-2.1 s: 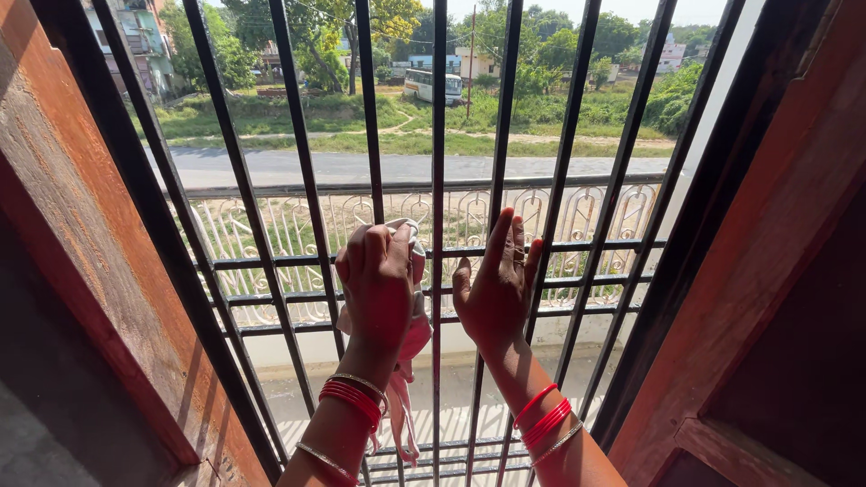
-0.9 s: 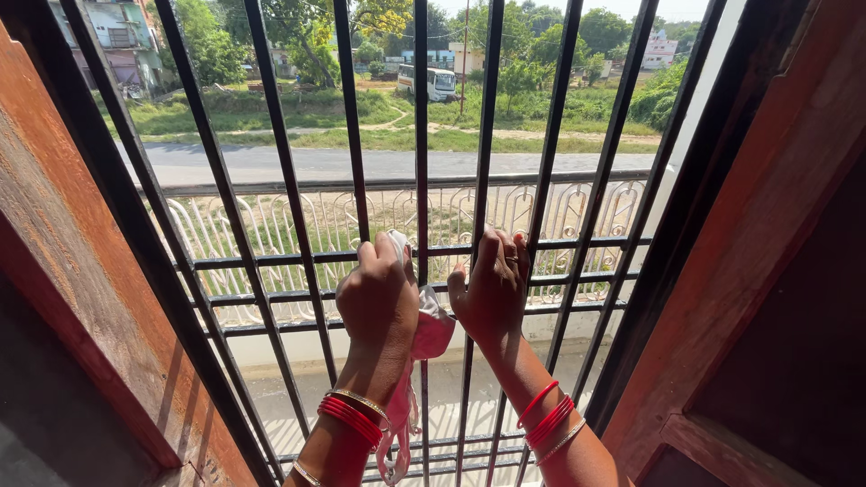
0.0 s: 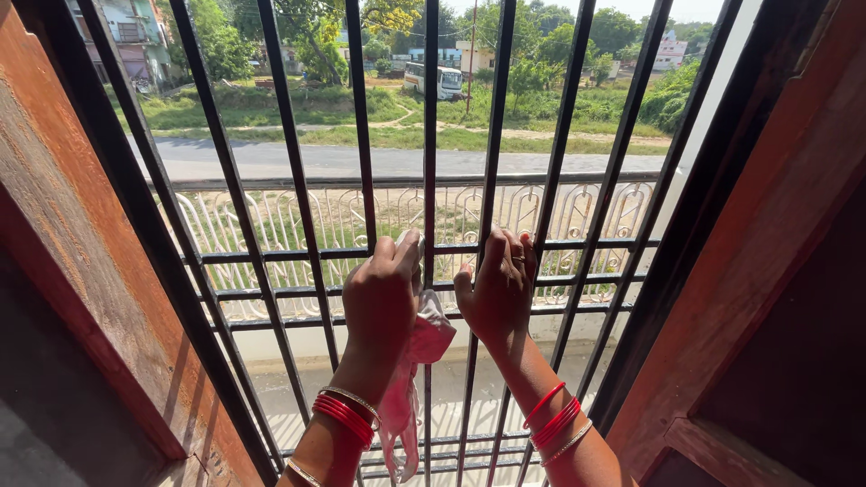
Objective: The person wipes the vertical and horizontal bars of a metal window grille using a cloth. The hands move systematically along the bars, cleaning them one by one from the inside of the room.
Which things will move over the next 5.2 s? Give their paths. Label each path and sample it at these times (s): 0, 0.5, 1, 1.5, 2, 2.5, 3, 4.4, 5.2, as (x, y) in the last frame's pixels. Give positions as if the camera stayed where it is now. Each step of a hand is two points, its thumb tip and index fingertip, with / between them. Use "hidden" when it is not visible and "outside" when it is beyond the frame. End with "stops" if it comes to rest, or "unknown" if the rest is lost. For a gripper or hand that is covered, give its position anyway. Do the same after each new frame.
pale pink cleaning cloth: (415, 349) (416, 352) (412, 350) (407, 352) (385, 347) (377, 347) (377, 346) (377, 345) (370, 349)
left hand: (416, 258)/(410, 233) (420, 264)/(410, 234) (415, 261)/(404, 235) (412, 264)/(404, 233) (367, 257)/(347, 232) (356, 254)/(344, 232) stops

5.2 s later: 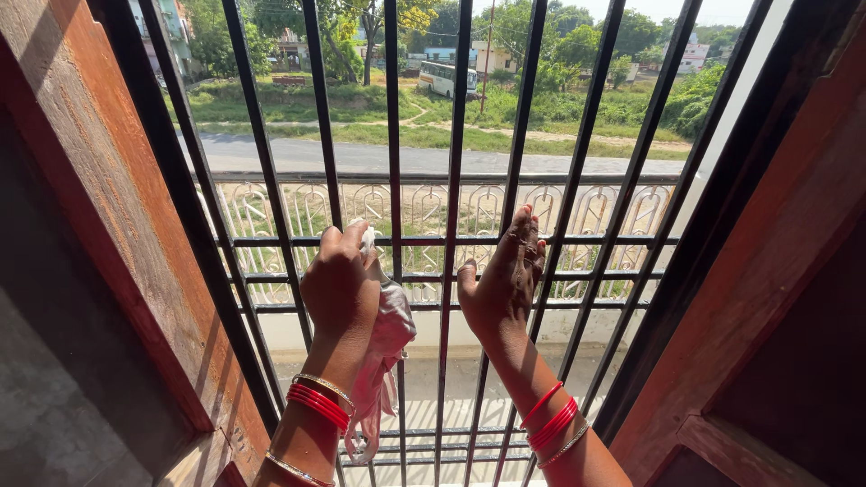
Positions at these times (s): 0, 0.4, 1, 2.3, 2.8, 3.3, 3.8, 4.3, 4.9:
pale pink cleaning cloth: (386, 338) (366, 345) (364, 346) (344, 342) (343, 345) (331, 346) (341, 344) (345, 359) (340, 349)
left hand: (374, 248)/(365, 222) (373, 257)/(367, 226) (368, 253)/(364, 222) (333, 248)/(327, 222) (335, 250)/(327, 220) (336, 256)/(328, 222) (335, 249)/(330, 219) (340, 261)/(333, 241) (337, 256)/(334, 218)
right hand: (471, 262)/(521, 210) (402, 277)/(410, 225) (411, 278)/(410, 226) (418, 279)/(415, 227) stops

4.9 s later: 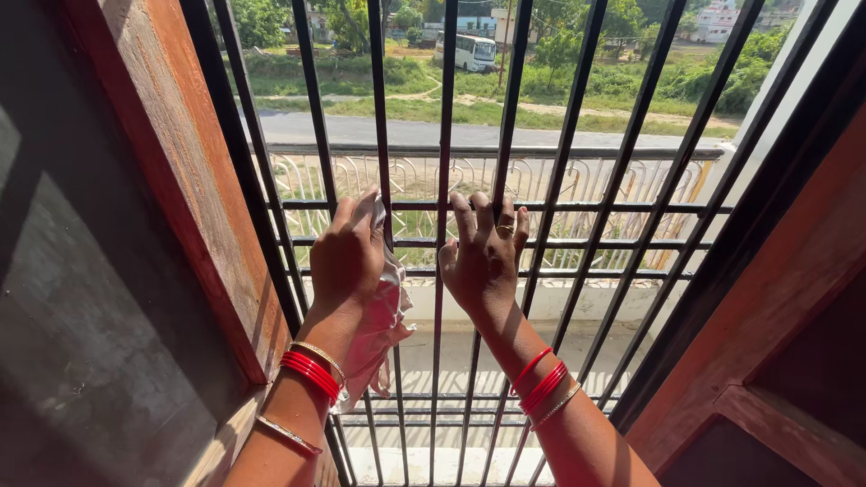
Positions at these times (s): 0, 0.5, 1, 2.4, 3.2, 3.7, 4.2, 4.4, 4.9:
pale pink cleaning cloth: (377, 317) (353, 304) (336, 317) (342, 338) (338, 341) (343, 330) (340, 338) stops
left hand: (375, 225)/(372, 187) (322, 219)/(311, 184) (316, 221)/(309, 188) (317, 257)/(306, 241) (329, 251)/(322, 235) (319, 238)/(309, 211) (325, 253)/(327, 231) (326, 250)/(330, 236) (328, 253)/(326, 221)
right hand: (455, 244)/(457, 195) (453, 245)/(455, 195) (456, 247)/(456, 198) (459, 247)/(459, 197) (458, 250)/(459, 200) (458, 247)/(459, 197) (456, 247)/(457, 197) (459, 249)/(460, 196) (414, 265)/(439, 210)

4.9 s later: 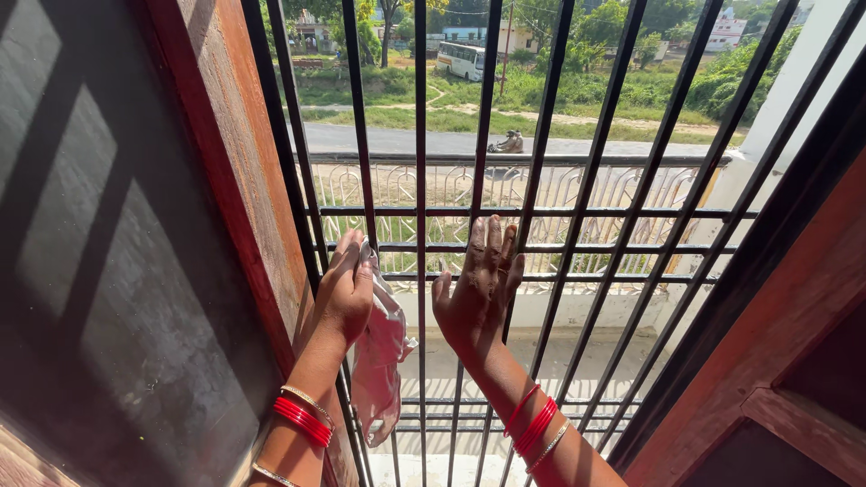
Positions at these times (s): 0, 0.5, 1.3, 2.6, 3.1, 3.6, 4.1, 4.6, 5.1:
pale pink cleaning cloth: (377, 345) (367, 358) (399, 346) (391, 350) (399, 366) (394, 343) (406, 338) (421, 340) (430, 348)
left hand: (361, 263)/(358, 231) (357, 249)/(356, 235) (369, 253)/(369, 246) (366, 266)/(371, 240) (361, 262)/(365, 240) (366, 263)/(365, 243) (364, 260)/(365, 243) (378, 260)/(369, 244) (379, 262)/(368, 245)
right hand: (447, 274)/(474, 220) (358, 296)/(358, 251) (406, 252)/(409, 237) (383, 253)/(387, 244) (400, 292)/(402, 284) (386, 250)/(394, 238) (426, 268)/(430, 247) (421, 246)/(431, 235) (424, 252)/(433, 247)

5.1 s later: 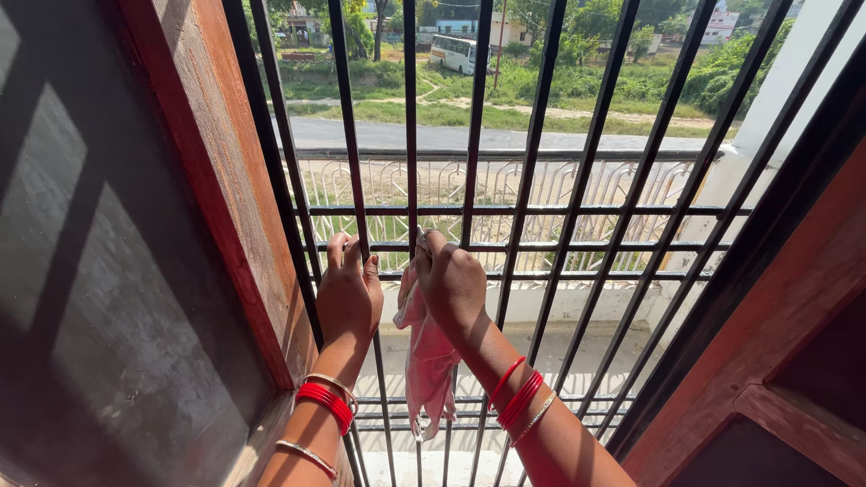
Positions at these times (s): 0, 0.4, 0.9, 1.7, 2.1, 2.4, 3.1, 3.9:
pale pink cleaning cloth: (426, 345) (428, 340) (439, 353) (470, 347) (473, 342) (477, 338) (469, 363) (458, 380)
right hand: (419, 247)/(428, 242) (429, 247)/(438, 243) (442, 273)/(448, 252) (484, 248)/(493, 236) (488, 248)/(497, 235) (490, 246)/(497, 235) (483, 278)/(494, 264) (467, 305)/(479, 288)

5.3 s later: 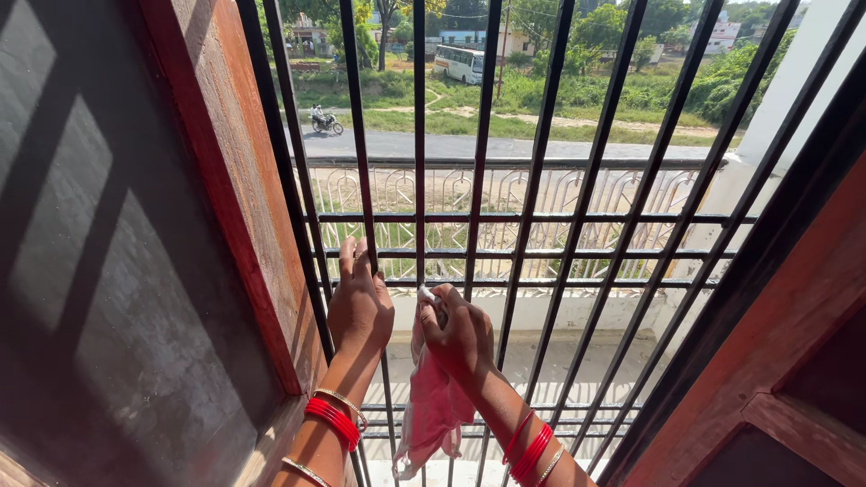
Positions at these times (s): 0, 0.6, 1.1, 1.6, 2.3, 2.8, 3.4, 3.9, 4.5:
pale pink cleaning cloth: (430, 390) (408, 356) (413, 349) (413, 355) (408, 355) (412, 354) (388, 356) (377, 353) (384, 364)
left hand: (378, 275)/(363, 243) (376, 286)/(371, 286) (420, 308)/(396, 283) (415, 300)/(394, 273) (407, 298)/(393, 283) (401, 289)/(395, 275) (357, 299)/(348, 274) (341, 300)/(343, 280) (388, 310)/(361, 277)
right hand: (427, 305)/(432, 294) (413, 293)/(419, 269) (418, 301)/(421, 279) (412, 302)/(421, 278) (405, 315)/(423, 277) (408, 308)/(423, 275) (407, 303)/(425, 274) (408, 305)/(426, 276) (407, 313)/(426, 277)

